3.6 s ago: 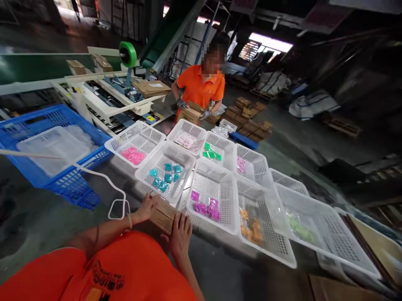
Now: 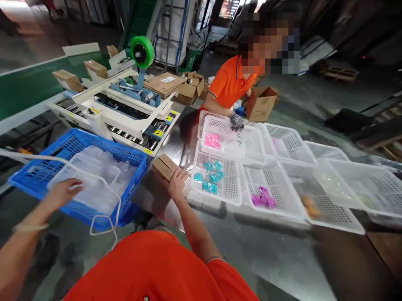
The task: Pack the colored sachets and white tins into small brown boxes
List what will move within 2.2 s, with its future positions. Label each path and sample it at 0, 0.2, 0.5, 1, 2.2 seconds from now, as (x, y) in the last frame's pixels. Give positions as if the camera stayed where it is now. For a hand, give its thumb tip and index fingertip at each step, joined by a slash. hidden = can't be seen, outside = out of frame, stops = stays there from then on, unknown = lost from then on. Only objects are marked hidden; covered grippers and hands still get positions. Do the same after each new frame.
small brown cardboard box: (165, 170) (165, 166) (169, 168) (174, 165) (155, 118)
left hand: (103, 175)/(99, 173) (150, 173)/(150, 161) (164, 176)/(168, 157) (166, 172)/(170, 154) (144, 174)/(142, 166)
right hand: (167, 182)/(178, 169) (170, 179)/(177, 164) (174, 181)/(177, 165) (181, 175)/(179, 164) (173, 134)/(176, 129)

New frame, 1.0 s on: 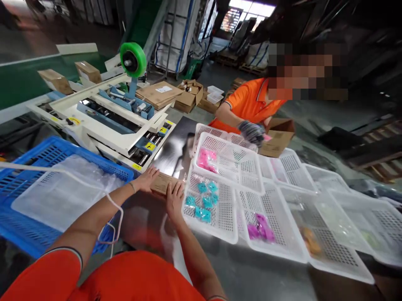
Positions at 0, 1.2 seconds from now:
small brown cardboard box: (163, 186) (147, 129)
left hand: (154, 194)/(160, 172) (130, 192)/(129, 182)
right hand: (170, 197)/(169, 184) (166, 148)/(170, 142)

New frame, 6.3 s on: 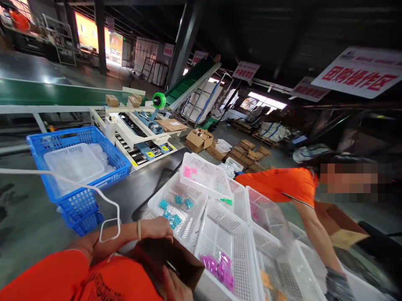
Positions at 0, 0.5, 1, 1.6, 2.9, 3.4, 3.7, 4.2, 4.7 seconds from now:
small brown cardboard box: (168, 263) (168, 264) (167, 262) (163, 255) (165, 270) (161, 265) (160, 266) (167, 268) (166, 275)
teal sachet: hidden hidden hidden hidden hidden hidden (174, 221) (186, 235) hidden
left hand: (171, 243)/(164, 241) (171, 247)/(175, 238) (161, 268)/(155, 257) (154, 249)/(159, 231) (143, 265)/(172, 246) (142, 265)/(166, 242) (142, 269)/(167, 243) (152, 268)/(170, 235) (151, 267)/(168, 239)
right hand: (165, 279)/(155, 269) (160, 279)/(155, 275) (168, 268)/(160, 273) (158, 272)/(178, 245) unknown

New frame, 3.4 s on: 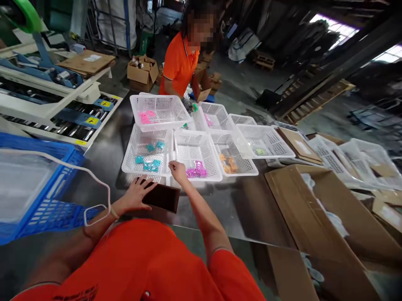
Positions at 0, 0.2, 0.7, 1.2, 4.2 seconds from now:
small brown cardboard box: (161, 198) (161, 199) (166, 196) (167, 200) (217, 205)
teal sachet: hidden (156, 166) (168, 170) hidden hidden
left hand: (148, 208)/(157, 183) (149, 209)/(157, 184) (156, 203)/(158, 177) (155, 204)/(157, 180) (201, 210)/(209, 185)
right hand: (170, 168)/(167, 170) (158, 163)/(157, 159) (165, 172)/(163, 169) (203, 172)/(202, 166) unknown

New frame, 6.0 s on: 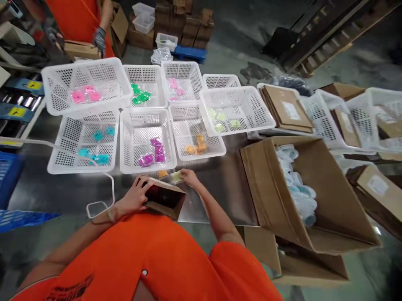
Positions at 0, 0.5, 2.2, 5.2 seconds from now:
small brown cardboard box: (163, 200) (159, 193) (155, 193) (166, 188)
white basket of pale green sachets: (236, 110) (236, 110) (239, 110) (231, 104)
pale green sachet: (176, 176) (164, 176) hidden hidden
left hand: (146, 206)/(146, 203) (144, 204)/(142, 198) (139, 196)/(147, 178) (153, 197)/(155, 175)
right hand: (180, 177)/(179, 177) (162, 173)/(168, 177) (229, 125)/(235, 123) (179, 172)/(178, 168)

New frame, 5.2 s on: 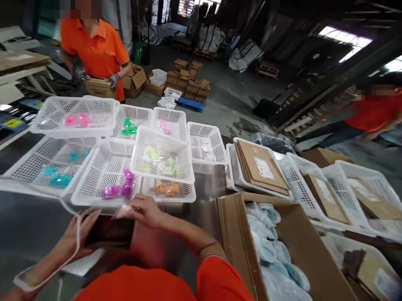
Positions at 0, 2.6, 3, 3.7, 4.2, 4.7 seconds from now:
small brown cardboard box: (111, 232) hidden hidden (84, 222) outside outside
right hand: (124, 214)/(128, 208) (131, 128)/(133, 129) (134, 132)/(134, 134) (89, 219)/(102, 210) (32, 169)/(40, 156) (67, 137)/(72, 139)

